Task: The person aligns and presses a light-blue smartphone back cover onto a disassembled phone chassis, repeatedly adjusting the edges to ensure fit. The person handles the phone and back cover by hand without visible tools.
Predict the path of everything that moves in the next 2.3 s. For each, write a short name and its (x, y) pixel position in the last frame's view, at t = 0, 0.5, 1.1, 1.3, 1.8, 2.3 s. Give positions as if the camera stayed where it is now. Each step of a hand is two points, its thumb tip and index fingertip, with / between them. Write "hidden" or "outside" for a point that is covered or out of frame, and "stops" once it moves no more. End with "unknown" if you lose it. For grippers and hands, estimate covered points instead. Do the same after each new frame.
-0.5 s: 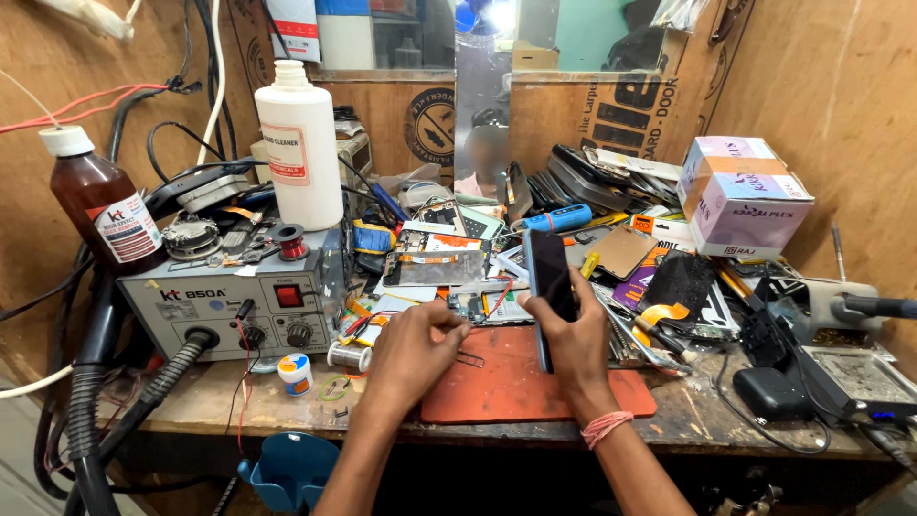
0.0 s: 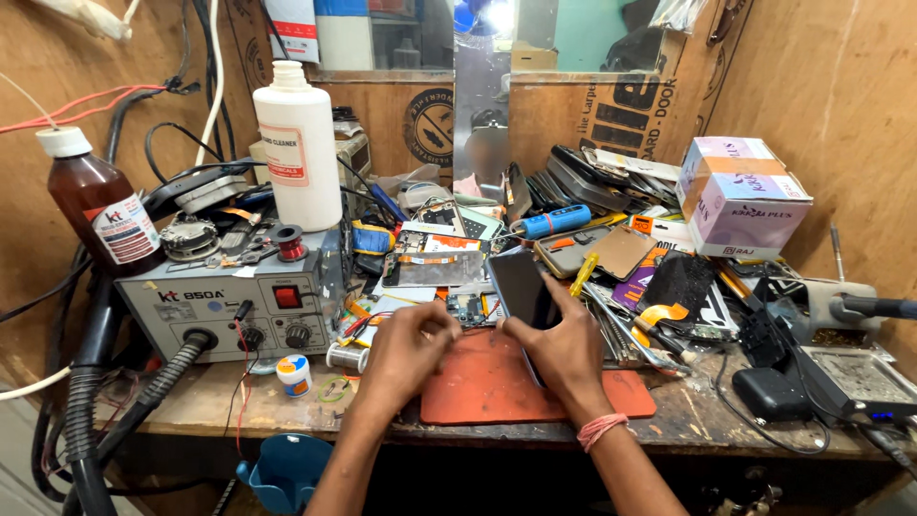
light-blue smartphone with black screen: (524, 298) (496, 308) (494, 311) (488, 313) stops
left hand: (451, 334)/(450, 338) (440, 305)/(443, 309) (438, 305)/(442, 310) (437, 307)/(440, 312) (437, 312)/(438, 316) (442, 311)/(445, 304)
right hand: (502, 322)/(543, 273) (487, 343)/(519, 284) (487, 346)/(515, 282) (487, 352)/(509, 284) (474, 356)/(505, 290) (475, 356)/(499, 286)

